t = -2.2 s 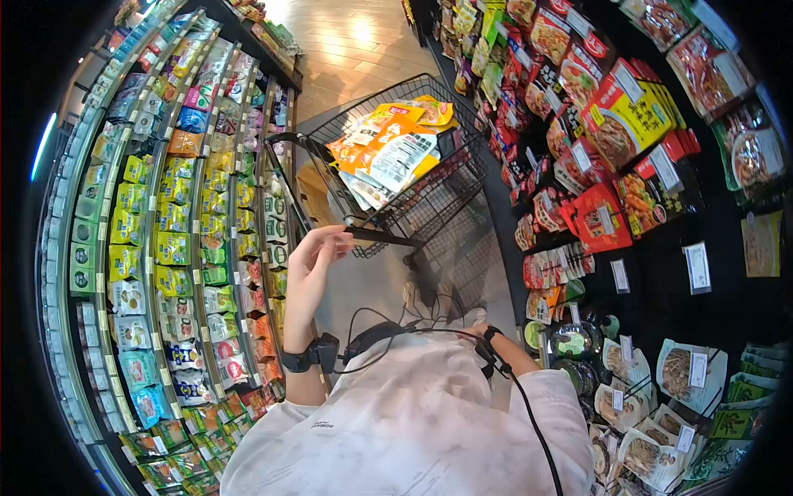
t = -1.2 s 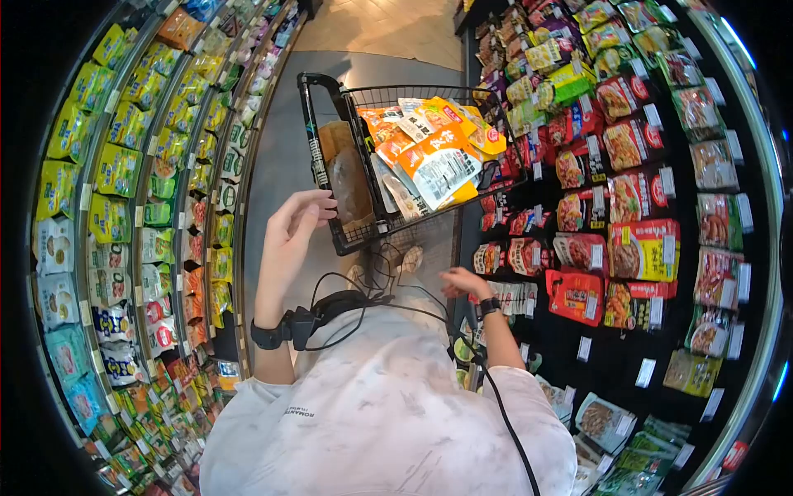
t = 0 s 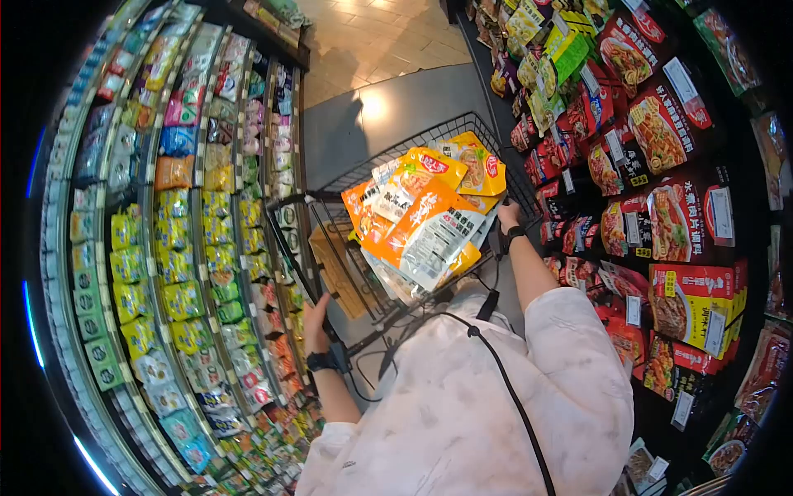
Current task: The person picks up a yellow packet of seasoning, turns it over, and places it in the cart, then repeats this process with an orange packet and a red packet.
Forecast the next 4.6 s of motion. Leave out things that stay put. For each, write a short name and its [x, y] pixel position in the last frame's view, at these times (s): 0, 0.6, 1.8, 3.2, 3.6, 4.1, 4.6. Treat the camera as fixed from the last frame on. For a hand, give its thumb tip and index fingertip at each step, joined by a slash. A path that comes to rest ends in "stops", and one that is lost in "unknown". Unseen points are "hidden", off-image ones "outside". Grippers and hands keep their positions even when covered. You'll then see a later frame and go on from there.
red and white braising sauce packet: hidden [480, 233] [515, 187] [512, 470] outside outside outside
left hand: [326, 293]/[320, 291] [325, 298]/[310, 296] [311, 292]/[287, 298] [475, 465]/[488, 456] outside/[543, 492] outside/[578, 492] outside/[595, 492]
right hand: [499, 205]/[501, 198] [504, 206]/[514, 207] [532, 198]/[537, 207] [513, 487]/[523, 476] outside outside outside

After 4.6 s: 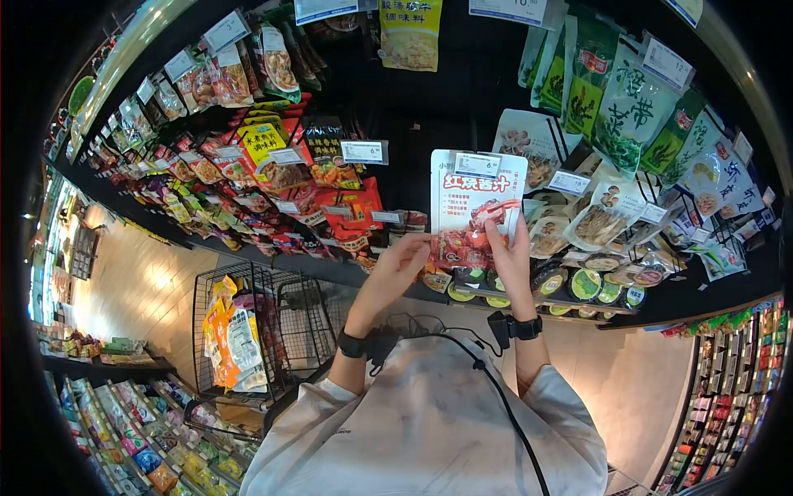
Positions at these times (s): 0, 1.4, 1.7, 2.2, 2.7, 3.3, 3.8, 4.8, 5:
red and white braising sauce packet: [477, 208] [466, 129] stops
left hand: [427, 250]/[433, 239] [378, 257]/[381, 246] [359, 295]/[359, 283] [269, 359]/[270, 347] [211, 413]/[210, 408] [199, 406]/[202, 410] [187, 392]/[194, 400] stops
right hand: [490, 223]/[496, 206] [482, 139]/[483, 134] [484, 145]/[488, 142] [381, 259]/[376, 246] [244, 351]/[241, 345] [265, 303]/[268, 298] [243, 287]/[245, 286] [246, 305]/[247, 303] [246, 300]/[247, 297]

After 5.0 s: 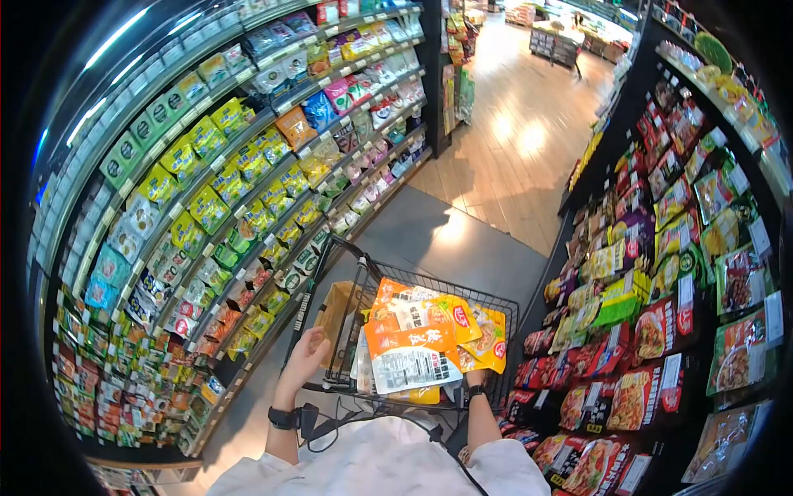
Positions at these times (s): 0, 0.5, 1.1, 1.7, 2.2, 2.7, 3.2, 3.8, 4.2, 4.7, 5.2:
orange and white spicy pot seasoning packet: hidden [466, 387] [487, 410] outside outside outside outside outside [359, 487] [422, 395] [411, 302]
left hand: [328, 343]/[323, 329] [327, 349]/[324, 335] [332, 389]/[345, 376] outside outside outside outside outside [266, 479]/[285, 482] [303, 402]/[319, 380] [386, 351]/[391, 342]
right hand: [471, 359]/[476, 357] [482, 369]/[500, 365] [454, 432]/[489, 433] outside outside outside outside outside outside [395, 417]/[402, 408] [456, 386]/[461, 380]

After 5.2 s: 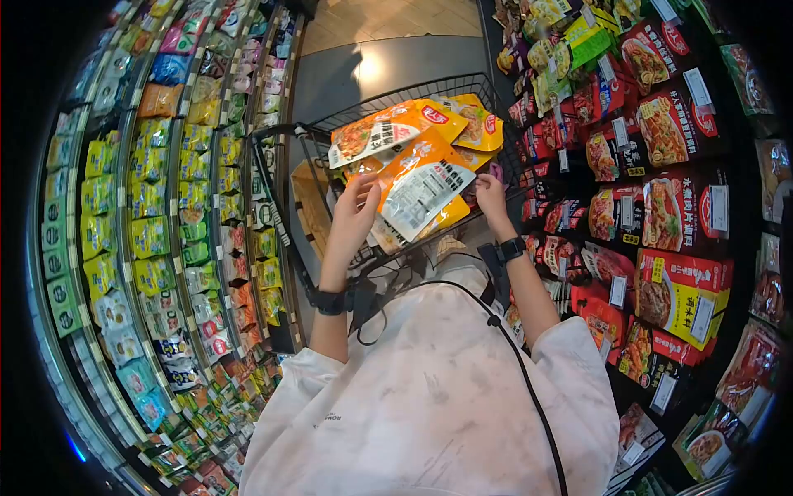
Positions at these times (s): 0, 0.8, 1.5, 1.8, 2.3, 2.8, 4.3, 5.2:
yellow sour soup seasoning packet: hidden hidden [494, 176] [518, 173] [447, 310] [438, 383] outside [666, 489]
left hand: [380, 187]/[379, 175] [454, 213]/[456, 167] [415, 184]/[401, 162] [432, 195]/[426, 174] [401, 320]/[413, 292] [374, 395]/[397, 388] unknown
right hand: [476, 185]/[476, 176] [481, 178]/[477, 179] [497, 172]/[502, 170] [530, 185]/[532, 183] [466, 358]/[473, 352] [452, 440]/[460, 422] outside outside

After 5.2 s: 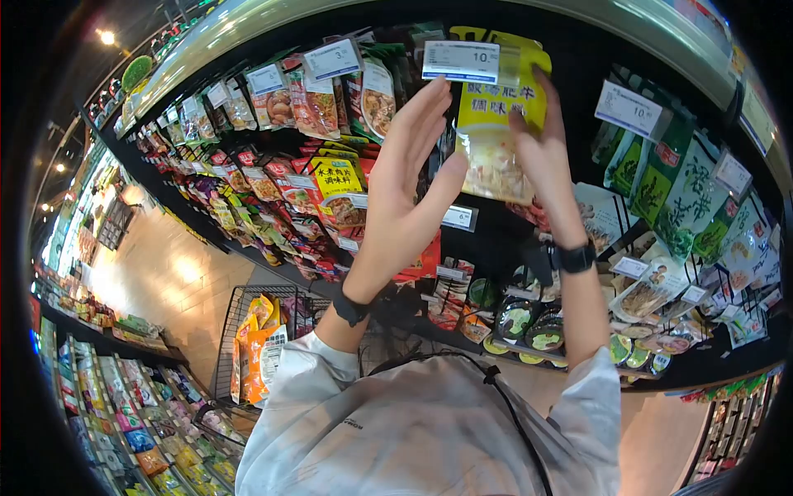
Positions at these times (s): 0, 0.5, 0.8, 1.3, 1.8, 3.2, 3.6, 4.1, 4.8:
yellow sour soup seasoning packet: [502, 122] [504, 96] stops
white and orange tomato beef seasoning packet: hidden hidden hidden hidden hidden hidden hidden [267, 303] [235, 399]
left hand: [459, 160]/[437, 83] [439, 207]/[430, 148] [429, 224]/[435, 195] [383, 308]/[377, 287] [251, 425]/[238, 412] [193, 415]/[197, 419] [194, 408]/[198, 412] [198, 406]/[200, 405] [236, 415]/[234, 398]
right hand: [516, 115]/[539, 73] [522, 98]/[532, 61] [527, 154]/[536, 117] [456, 282]/[439, 263] [281, 380]/[274, 376] [296, 323]/[298, 324] [285, 326]/[286, 327] [265, 302]/[265, 301] [232, 372]/[231, 365]

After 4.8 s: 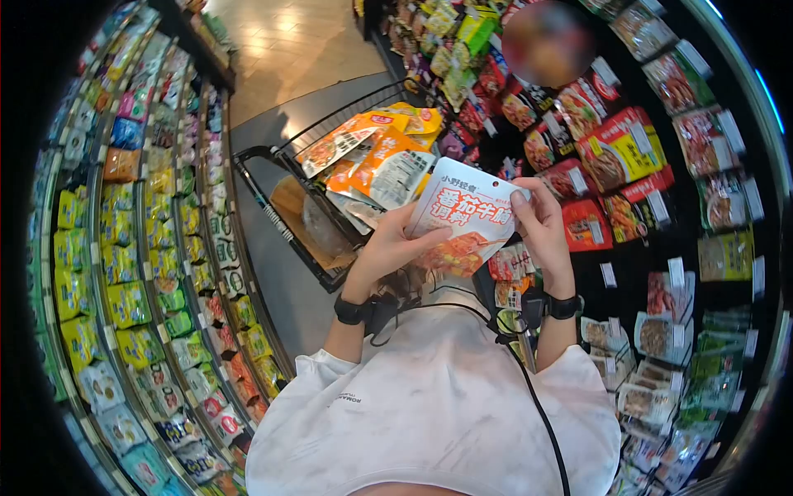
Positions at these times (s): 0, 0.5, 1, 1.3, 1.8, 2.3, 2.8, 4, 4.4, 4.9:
white and orange tomato beef seasoning packet: [462, 217] [562, 247] [630, 314] [654, 304] [658, 291] [660, 284] [661, 285] [658, 285] [665, 269] [672, 242]
left hand: [448, 235]/[444, 208] [559, 251]/[557, 240] [621, 302]/[625, 283] [648, 305]/[650, 299] [653, 303]/[655, 296] [641, 296]/[644, 290] [645, 313]/[669, 288] [643, 301]/[664, 284] [644, 302]/[663, 285] [640, 283]/[650, 274]
right hand: [514, 197]/[508, 187] [572, 263]/[574, 242] [635, 322]/[632, 316] [655, 315]/[651, 309] [654, 300]/[649, 291] [657, 294]/[651, 286] [657, 293]/[653, 285] [658, 295]/[652, 290] [670, 277]/[663, 273] [665, 258]/[665, 260]

